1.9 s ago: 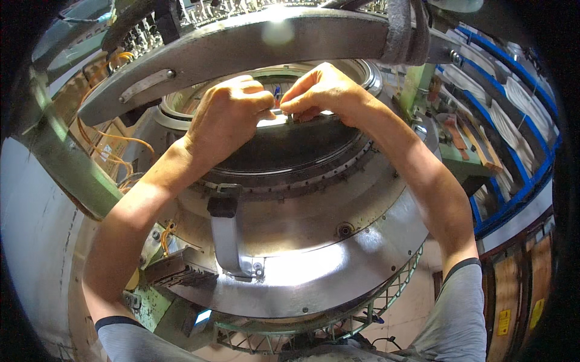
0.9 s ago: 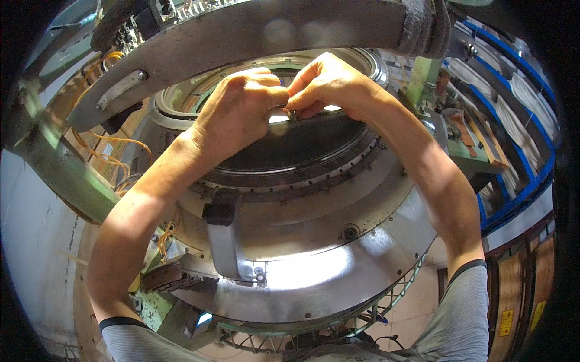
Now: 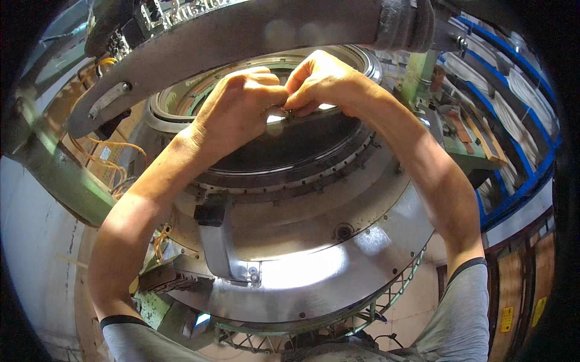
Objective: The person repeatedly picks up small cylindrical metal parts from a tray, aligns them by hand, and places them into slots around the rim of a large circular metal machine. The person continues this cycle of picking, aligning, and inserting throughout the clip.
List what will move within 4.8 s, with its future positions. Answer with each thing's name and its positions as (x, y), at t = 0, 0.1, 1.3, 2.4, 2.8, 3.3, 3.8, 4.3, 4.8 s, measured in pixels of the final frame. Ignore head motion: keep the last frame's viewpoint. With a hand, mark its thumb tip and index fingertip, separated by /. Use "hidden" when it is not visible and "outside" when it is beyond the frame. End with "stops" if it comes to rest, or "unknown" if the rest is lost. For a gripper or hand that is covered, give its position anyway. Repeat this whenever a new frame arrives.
left hand: (267, 108)/(276, 104) (268, 107)/(276, 104) (283, 102)/(282, 87) (271, 107)/(276, 90) (282, 104)/(283, 89) (269, 103)/(273, 84) (221, 146)/(230, 110) (399, 237)/(404, 218) (397, 217)/(389, 207)
right hand: (285, 106)/(284, 101) (285, 106)/(283, 100) (282, 119)/(290, 105) (285, 121)/(285, 113) (315, 118)/(318, 112) (401, 221)/(403, 219) (453, 214)/(451, 211) (494, 142)/(493, 142) (479, 134)/(482, 135)

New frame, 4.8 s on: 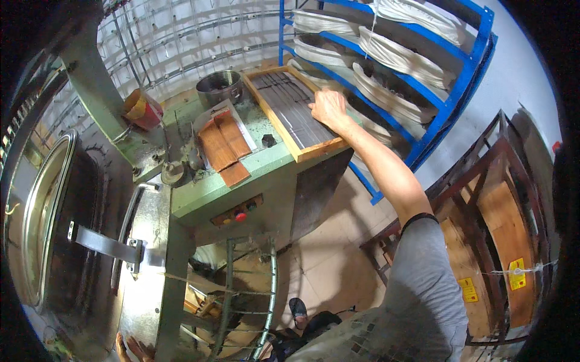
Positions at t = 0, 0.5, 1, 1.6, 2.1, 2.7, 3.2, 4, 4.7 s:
stack of thin metal sinkers: hidden hidden hidden (166, 257) (95, 351) (99, 358) (94, 344) stops
left hand: (131, 341)/(117, 336) (128, 336)/(120, 334) (129, 336)/(122, 335) (180, 328)/(145, 315) (103, 356)/(91, 343) (102, 361)/(97, 346) (97, 349)/(88, 324) stops
right hand: (311, 106)/(320, 103) (320, 103)/(321, 103) (323, 98)/(322, 97) (159, 243)/(155, 238) (97, 351)/(90, 348) outside/(99, 361) (103, 352)/(78, 337) (103, 352)/(84, 337) (105, 353)/(84, 338)

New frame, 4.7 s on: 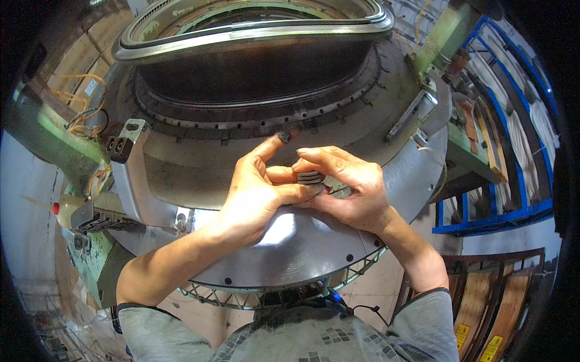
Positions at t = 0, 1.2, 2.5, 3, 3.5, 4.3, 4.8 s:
stack of thin metal sinkers: (310, 177) (315, 188) (310, 191) (314, 188) (333, 173) (336, 176) (331, 178)
left hand: (311, 187)/(297, 140) (306, 181)/(305, 142) (303, 174)/(304, 159) (304, 170)/(304, 153) (310, 174)/(305, 150) (317, 181)/(309, 150) (321, 182)/(312, 150)
right hand: (305, 199)/(299, 152) (306, 206)/(304, 169) (322, 194)/(313, 155) (323, 193)/(321, 144) (331, 193)/(342, 123) (344, 203)/(341, 124) (340, 205)/(332, 131)

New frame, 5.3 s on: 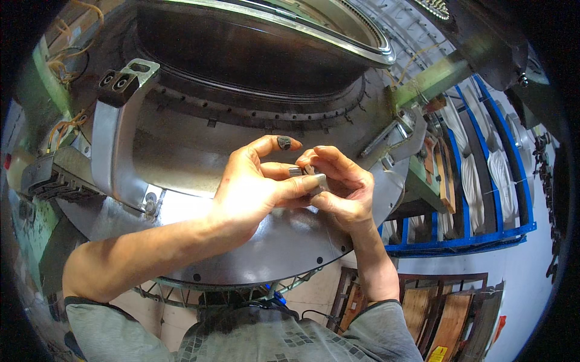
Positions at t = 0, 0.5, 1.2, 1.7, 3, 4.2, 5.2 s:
stack of thin metal sinkers: (316, 182) (307, 173) (303, 176) (282, 177) (290, 183) (296, 191) (306, 205)
left hand: (311, 179)/(301, 149) (304, 170)/(293, 144) (303, 172)/(289, 150) (290, 176)/(278, 152) (293, 190)/(292, 150) (304, 200)/(286, 153) (301, 175)/(310, 167)
right hand: (310, 203)/(315, 144) (320, 185)/(323, 162) (318, 182)/(316, 177) (393, 193)/(392, 193) (301, 204)/(305, 184) (293, 213)/(304, 171) (291, 226)/(321, 157)

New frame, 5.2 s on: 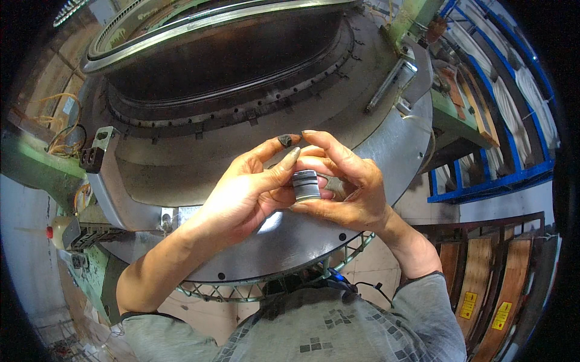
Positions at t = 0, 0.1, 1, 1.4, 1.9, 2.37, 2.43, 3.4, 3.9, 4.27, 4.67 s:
stack of thin metal sinkers: (305, 185) (305, 184) (277, 152) (251, 89) (223, 42) outside outside (227, 17) (225, 18) (228, 18) (232, 17)
left hand: (287, 157)/(303, 142) (290, 162)/(301, 142) (291, 165)/(269, 142) (256, 117)/(236, 93) (236, 54)/(222, 44) outside outside (189, 12)/outside (185, 15)/outside (189, 13)/outside (196, 11)/outside
right hand: (298, 209)/(304, 130) (299, 207)/(305, 130) (286, 162)/(280, 143) (250, 104)/(236, 76) (232, 36)/(224, 23) outside outside (211, 17)/(211, 12) (207, 17)/(209, 12) (211, 17)/(211, 14) (218, 14)/(216, 10)

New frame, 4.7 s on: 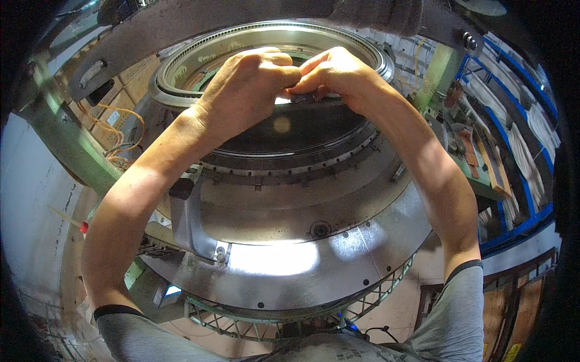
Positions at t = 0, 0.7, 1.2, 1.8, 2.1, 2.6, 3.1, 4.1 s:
stack of thin metal sinkers: (301, 97) (302, 97) (306, 98) (308, 97) (306, 97) (309, 98) (309, 98) (318, 95)
left hand: (274, 86)/(292, 81) (273, 87)/(286, 84) (285, 91)/(285, 87) (291, 91)/(299, 85) (286, 88)/(293, 84) (286, 90)/(292, 87) (288, 88)/(288, 85) (301, 90)/(298, 84)
right hand: (290, 92)/(287, 86) (289, 93)/(286, 84) (293, 92)/(289, 85) (298, 91)/(293, 85) (294, 91)/(291, 85) (297, 92)/(291, 85) (298, 91)/(293, 87) (310, 92)/(306, 91)

